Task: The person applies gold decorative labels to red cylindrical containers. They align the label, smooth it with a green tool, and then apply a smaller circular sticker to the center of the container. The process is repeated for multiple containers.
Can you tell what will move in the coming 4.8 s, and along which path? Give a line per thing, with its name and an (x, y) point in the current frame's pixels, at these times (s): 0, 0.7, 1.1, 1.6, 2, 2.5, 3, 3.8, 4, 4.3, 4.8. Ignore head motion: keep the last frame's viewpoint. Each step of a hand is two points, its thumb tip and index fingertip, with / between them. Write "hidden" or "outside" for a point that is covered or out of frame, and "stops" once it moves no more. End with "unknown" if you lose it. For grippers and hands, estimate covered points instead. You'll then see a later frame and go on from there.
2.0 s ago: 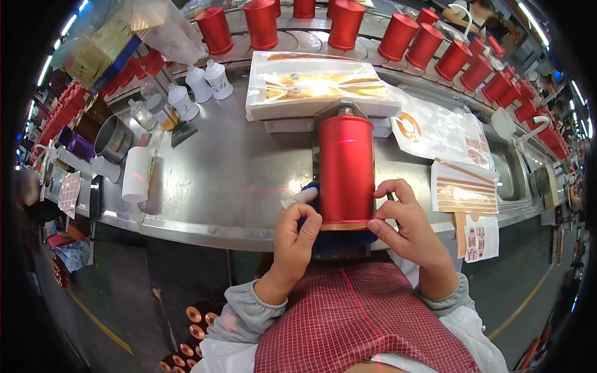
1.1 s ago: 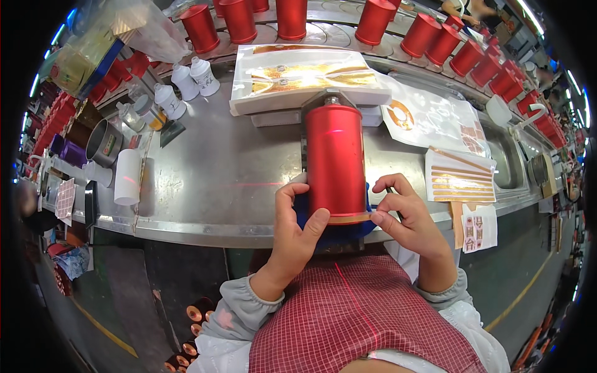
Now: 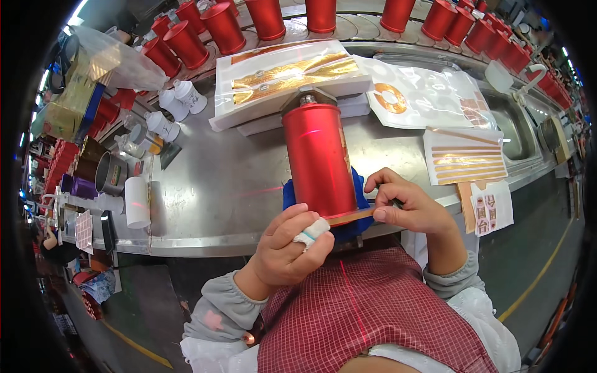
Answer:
thin gold strip label: (347, 218) (349, 216) (360, 214) (359, 213) (363, 211) (364, 211) (363, 209) (359, 209) (354, 210) (347, 211) (342, 213)
green smoothing card: (396, 203) (412, 201) (413, 197) (423, 198) (416, 195) (420, 196) hidden hidden hidden hidden hidden
left hand: (323, 240)/(330, 238) (314, 234)/(301, 221) (328, 242)/(338, 243) (312, 237)/(313, 235) (332, 241)/(343, 239) (326, 240)/(332, 242) (326, 236)/(337, 242) (320, 237)/(334, 240) (317, 239)/(328, 239) (308, 243)/(319, 238) (305, 245)/(318, 239)
right hand: (376, 219)/(381, 213) (393, 215)/(395, 212) (396, 209)/(397, 209) (405, 210)/(406, 211) (397, 205)/(402, 209) (403, 204)/(404, 207) (398, 200)/(399, 204) (399, 203)/(396, 202) (391, 204)/(390, 203) (387, 204)/(385, 205) (376, 207)/(375, 205)

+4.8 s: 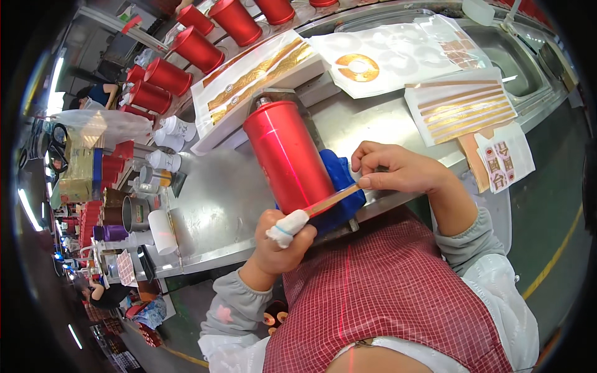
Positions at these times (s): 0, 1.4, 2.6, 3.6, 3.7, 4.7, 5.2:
left hand: (304, 238)/(312, 231) (319, 225)/(323, 229) (310, 235)/(315, 231) (310, 236)/(305, 234) (313, 235)/(313, 232) (317, 220)/(318, 206) (309, 229)/(300, 228)
right hand: (362, 187)/(365, 184) (353, 197)/(365, 194) (341, 209)/(330, 161) (335, 207)/(325, 159) (336, 207)/(326, 159) (333, 204)/(327, 154) (332, 203)/(324, 152)

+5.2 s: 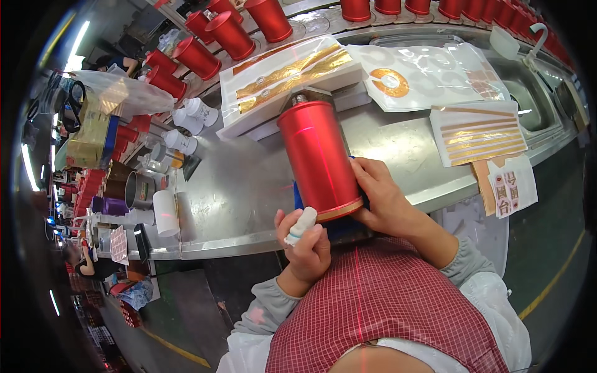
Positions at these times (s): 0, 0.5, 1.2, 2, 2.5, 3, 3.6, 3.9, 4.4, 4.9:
thin gold strip label: (340, 211) (356, 204) (344, 208) (349, 208) (340, 211) (350, 208) (348, 207) (344, 209) (338, 212) (326, 214)
green smoothing card: hidden hidden hidden hidden hidden hidden hidden hidden (372, 190) (362, 203)
left hand: (324, 230)/(318, 228) (336, 230)/(343, 232) (324, 232)/(326, 233) (335, 206)/(299, 173) (312, 217)/(285, 188) (331, 229)/(339, 230) (328, 233)/(332, 235) (344, 222)/(352, 219) (338, 209)/(305, 174) (325, 217)/(293, 186)
right hand: (349, 209)/(350, 158) (347, 209)/(350, 159) (347, 210)/(350, 160) (344, 210)/(351, 159) (352, 214)/(355, 160) (351, 210)/(352, 163) (347, 209)/(347, 167) (357, 204)/(350, 167) (375, 188)/(376, 161) (360, 193)/(364, 176)

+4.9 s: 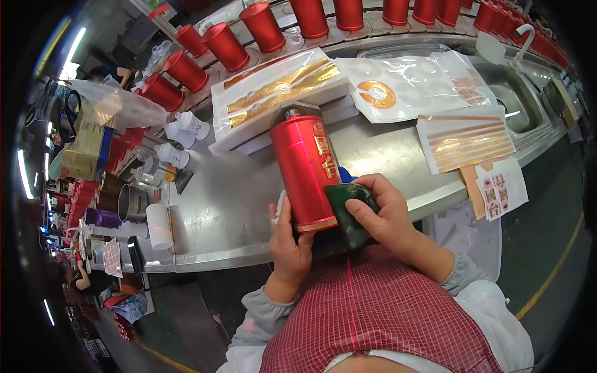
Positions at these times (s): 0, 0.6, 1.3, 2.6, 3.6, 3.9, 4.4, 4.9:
green smoothing card: (352, 214) (352, 215) (383, 176) hidden outside (413, 68) (439, 187) hidden
wide wavy gold label: (282, 94) (282, 94) (282, 94) (293, 36) (182, 53) (348, 146) (365, 200) (367, 201)
left hand: (317, 228)/(284, 199) (322, 224)/(290, 195) (323, 226)/(284, 194) (338, 225)/(293, 187) (235, 203)/(246, 154) (249, 209)/(273, 219) (289, 206)/(287, 215) (297, 207)/(291, 215)
right hand: (349, 204)/(353, 187) (350, 206)/(355, 191) (383, 170)/(381, 150) outside outside (404, 66)/(419, 78) (429, 169)/(430, 179) (420, 173)/(422, 175)

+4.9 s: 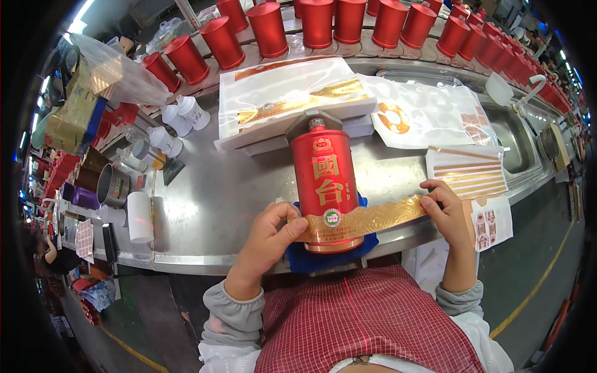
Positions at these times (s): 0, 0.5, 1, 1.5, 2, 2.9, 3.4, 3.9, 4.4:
thin gold strip label: (335, 247) (335, 247) (335, 247) (336, 246) (339, 246) (354, 240) (356, 240) (351, 241) (349, 243)
wide wavy gold label: (364, 220) (362, 219) (363, 219) (365, 216) (362, 216) (362, 214) (351, 218) (346, 218) (334, 223)
left hand: (303, 221)/(294, 228) (303, 221)/(296, 228) (304, 221)/(297, 223) (317, 261)/(295, 230) (322, 260)/(314, 246) (336, 246)/(343, 232) (329, 251)/(339, 234) (332, 246)/(333, 224) (330, 248)/(324, 220)
right hand: (423, 201)/(424, 202) (418, 201)/(419, 199) (415, 200)/(418, 198) (417, 198)/(421, 200) (414, 198)/(415, 198) (409, 207)/(410, 207) (394, 207)/(395, 208) (382, 207)/(383, 208) (366, 212)/(368, 215)

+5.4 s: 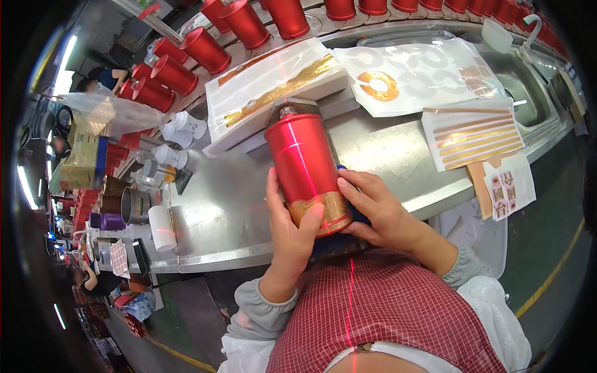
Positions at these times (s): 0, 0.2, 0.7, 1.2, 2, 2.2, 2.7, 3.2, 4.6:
thin gold strip label: (334, 228) (333, 228) (328, 230) (333, 228) (322, 231) (330, 228) (329, 226) (326, 229) (331, 229)
green smoothing card: hidden hidden (377, 189) (361, 204) hidden hidden hidden hidden hidden
left hand: (318, 203)/(275, 169) (314, 198)/(273, 166) (302, 195)/(272, 167) (317, 194)/(272, 163) (305, 235)/(276, 199) (338, 245)/(302, 208) (307, 219)/(277, 179) (307, 207)/(269, 172) (306, 204)/(313, 202)
right hand: (346, 229)/(339, 181) (345, 228)/(338, 181) (364, 211)/(359, 166) (356, 191)/(346, 178) (348, 235)/(337, 190) (346, 234)/(337, 190) (347, 232)/(336, 189) (349, 230)/(337, 189) (351, 197)/(341, 192)

